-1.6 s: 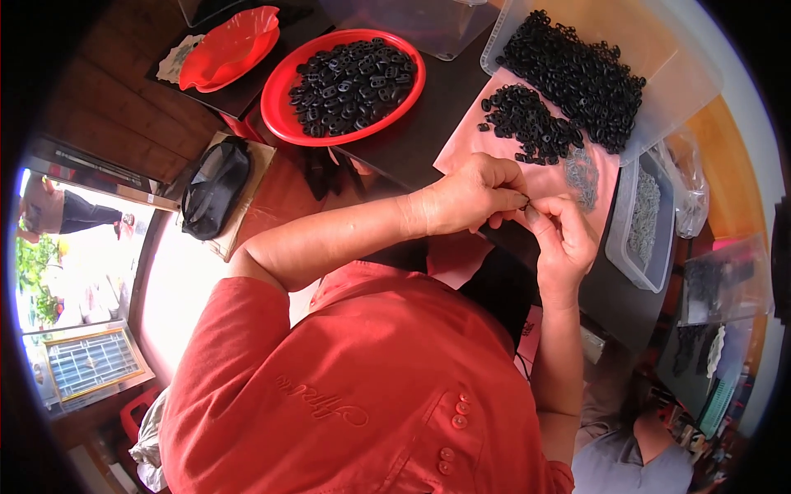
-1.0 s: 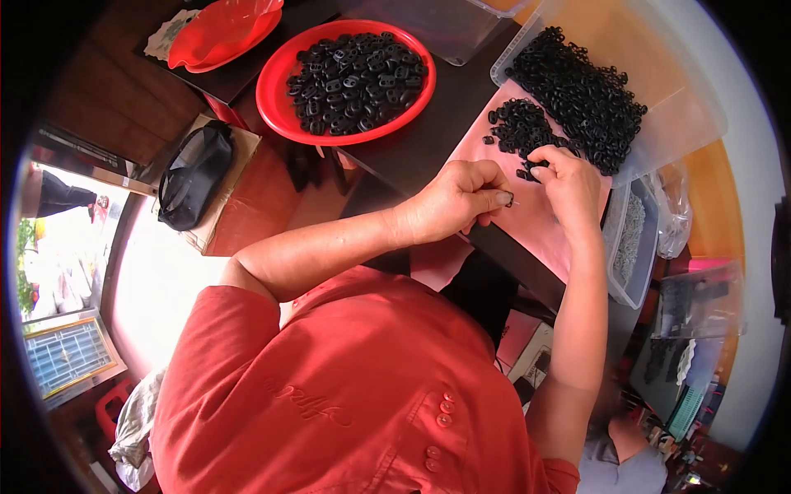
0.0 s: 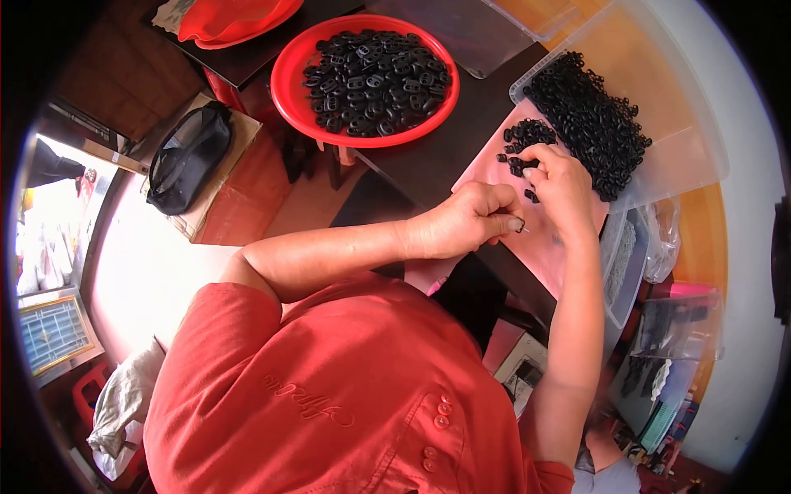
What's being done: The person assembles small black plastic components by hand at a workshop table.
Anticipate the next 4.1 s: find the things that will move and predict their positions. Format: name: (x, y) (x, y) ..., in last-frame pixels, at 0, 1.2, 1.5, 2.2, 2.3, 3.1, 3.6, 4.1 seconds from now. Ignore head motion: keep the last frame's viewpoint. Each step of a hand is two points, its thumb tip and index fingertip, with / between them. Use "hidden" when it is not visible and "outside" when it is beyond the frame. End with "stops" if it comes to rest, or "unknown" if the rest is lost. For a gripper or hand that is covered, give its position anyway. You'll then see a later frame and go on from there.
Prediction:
small black plastic insert: (520, 226) (519, 205) (517, 196) (521, 201) (520, 204) (517, 231) hidden hidden
black oval plastic shell: (529, 164) (541, 197) (533, 198) (525, 197) (525, 203) (518, 231) hidden hidden
left hand: (519, 225)/(514, 229) (517, 202)/(511, 211) (516, 196)/(511, 204) (519, 202)/(517, 200) (522, 211)/(523, 198) (520, 248)/(522, 232) (440, 128)/(446, 105) (530, 221)/(540, 219)
right hand: (533, 169)/(527, 158) (549, 200)/(547, 190) (540, 202)/(541, 193) (532, 203)/(534, 191) (534, 206)/(537, 193) (530, 228)/(538, 206) (531, 231)/(533, 226) (581, 258)/(583, 255)

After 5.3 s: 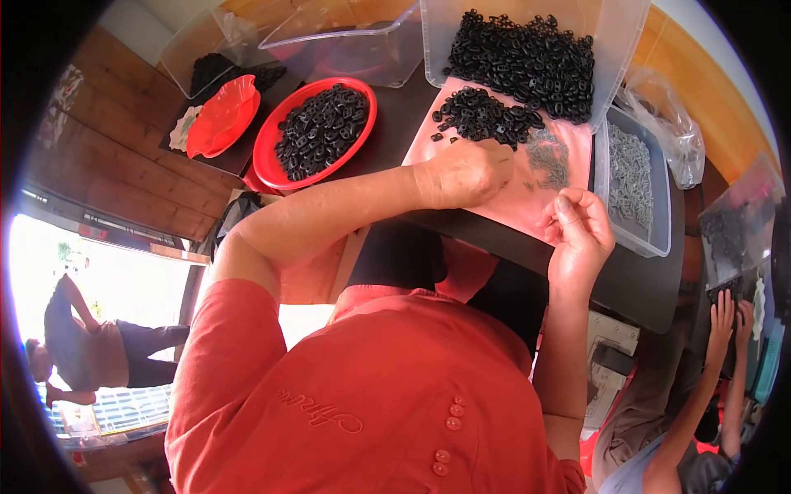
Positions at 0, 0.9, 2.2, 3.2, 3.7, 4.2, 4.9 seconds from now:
small black plastic insert: hidden hidden hidden (490, 174) (485, 178) (497, 179) (497, 190)
left hand: (498, 182)/(495, 177) (510, 186)/(518, 179) (441, 137)/(440, 131) (485, 177)/(486, 178) (483, 181)/(480, 184) (480, 174)/(484, 183) (493, 191)/(495, 196)

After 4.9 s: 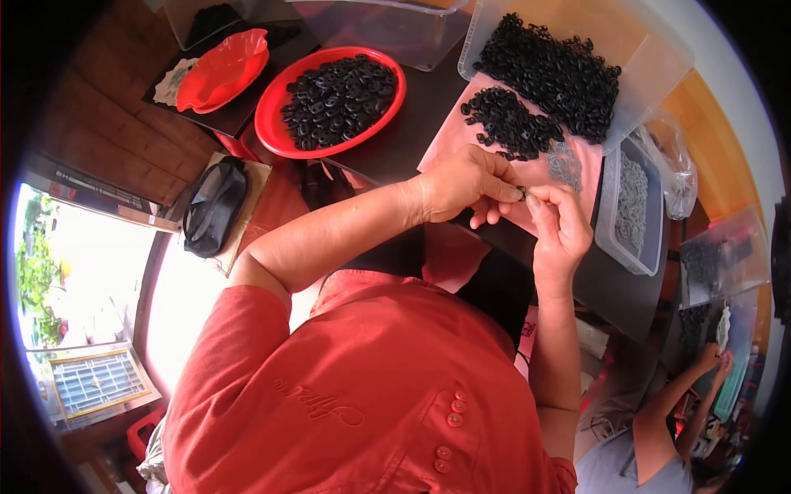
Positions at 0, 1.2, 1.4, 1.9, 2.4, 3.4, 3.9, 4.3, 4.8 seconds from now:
small black plastic insert: (522, 194) (518, 192) (498, 153) (485, 146) (487, 147) (514, 162) (512, 164) (510, 178) (513, 193)
black oval plastic shell: hidden hidden hidden hidden (520, 132) (527, 158) (516, 161) (511, 177) (514, 192)
left hand: (518, 194)/(517, 199) (512, 194)/(510, 197) (492, 153)/(489, 160) (482, 146)/(477, 155) (483, 146)/(480, 154) (509, 158)/(505, 168) (513, 165)/(511, 161) (512, 193)/(517, 166) (514, 215)/(521, 185)
right hand: (532, 196)/(537, 195) (523, 196)/(521, 198) (534, 168)/(534, 165) (514, 141)/(517, 136) (524, 135)/(526, 127) (535, 160)/(533, 149) (528, 164)/(528, 154) (525, 169)/(523, 162) (525, 185)/(514, 188)

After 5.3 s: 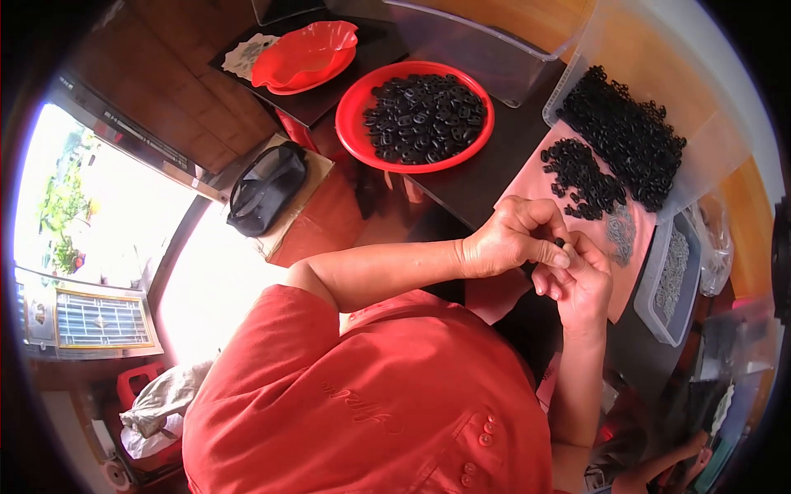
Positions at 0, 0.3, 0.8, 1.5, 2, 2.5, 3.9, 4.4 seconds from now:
left hand: (562, 258)/(563, 245) (458, 119)/(463, 100) (589, 245)/(595, 243) (587, 242)/(596, 240) (586, 248)/(595, 246) (587, 254)/(605, 249) (547, 169)/(543, 164) (539, 169)/(535, 159)
right hand: (572, 241)/(560, 254) (617, 248)/(614, 246) (626, 265)/(625, 262) (622, 266)/(620, 265) (622, 266)/(620, 265) (623, 269)/(621, 267) (585, 250)/(589, 249) (583, 252)/(586, 252)

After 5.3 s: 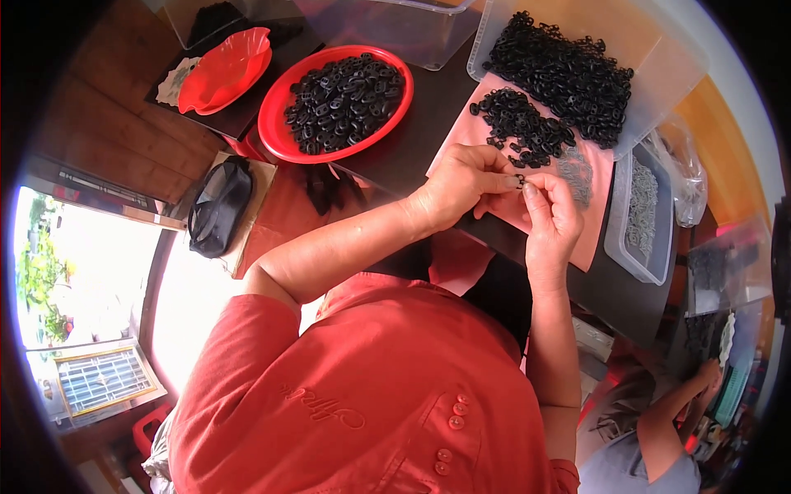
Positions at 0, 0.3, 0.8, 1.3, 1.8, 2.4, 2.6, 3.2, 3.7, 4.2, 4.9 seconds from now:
small black plastic insert: (520, 180) (518, 179) (517, 188) (517, 193) (526, 189) (527, 201) (529, 200) (506, 177) (507, 182) (509, 182) (497, 166)
left hand: (513, 181)/(511, 181) (513, 180)/(509, 181) (512, 190)/(510, 188) (510, 198)/(507, 194) (513, 182)/(512, 184) (521, 192)/(520, 201) (524, 198)/(522, 203) (505, 178)/(501, 181) (504, 185)/(501, 184) (505, 185)/(500, 185) (493, 167)/(491, 172)
right hand: (530, 184)/(529, 182) (531, 182)/(531, 183) (530, 190)/(533, 192) (528, 196)/(530, 194) (534, 194)/(536, 192) (540, 202)/(545, 199) (540, 202)/(544, 201) (536, 139)/(532, 134) (505, 118)/(500, 108) (490, 127)/(490, 121) (553, 187)/(556, 182)

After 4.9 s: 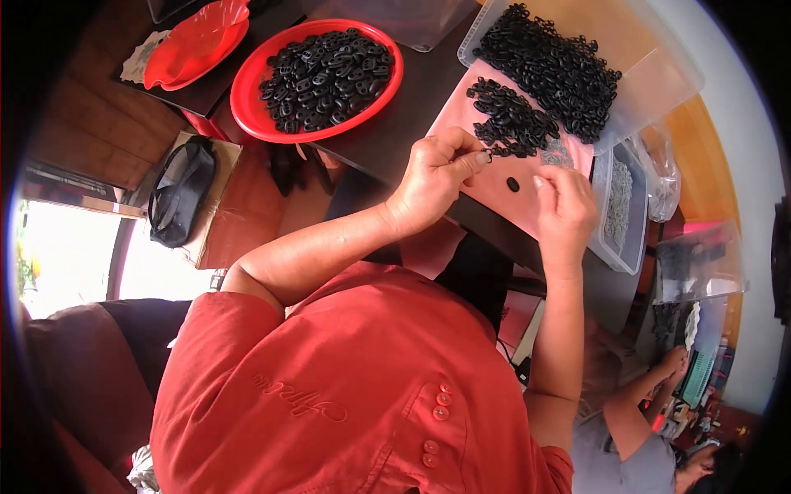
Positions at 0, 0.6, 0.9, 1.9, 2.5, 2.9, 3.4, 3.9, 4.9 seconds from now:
small black plastic insert: (488, 156) (488, 156) (492, 158) hidden hidden hidden (492, 157) (490, 158) (496, 186)
black oval plastic shell: (513, 184) (510, 177) (524, 169) (470, 189) (476, 179) (481, 172) (514, 157) (508, 156) (498, 183)
left hand: (485, 156)/(481, 161) (484, 159)/(481, 164) (487, 160)/(483, 165) (489, 131)/(496, 139) (495, 138)/(496, 142) (477, 140)/(483, 143) (483, 159)/(484, 163) (485, 160)/(484, 165) (499, 201)/(504, 174)
right hand: (540, 180)/(544, 175) (515, 184)/(518, 177) (529, 174)/(528, 159) (475, 188)/(480, 181) (470, 187)/(475, 171) (490, 179)/(494, 165) (522, 163)/(525, 153) (515, 164)/(519, 153) (515, 179)/(517, 156)

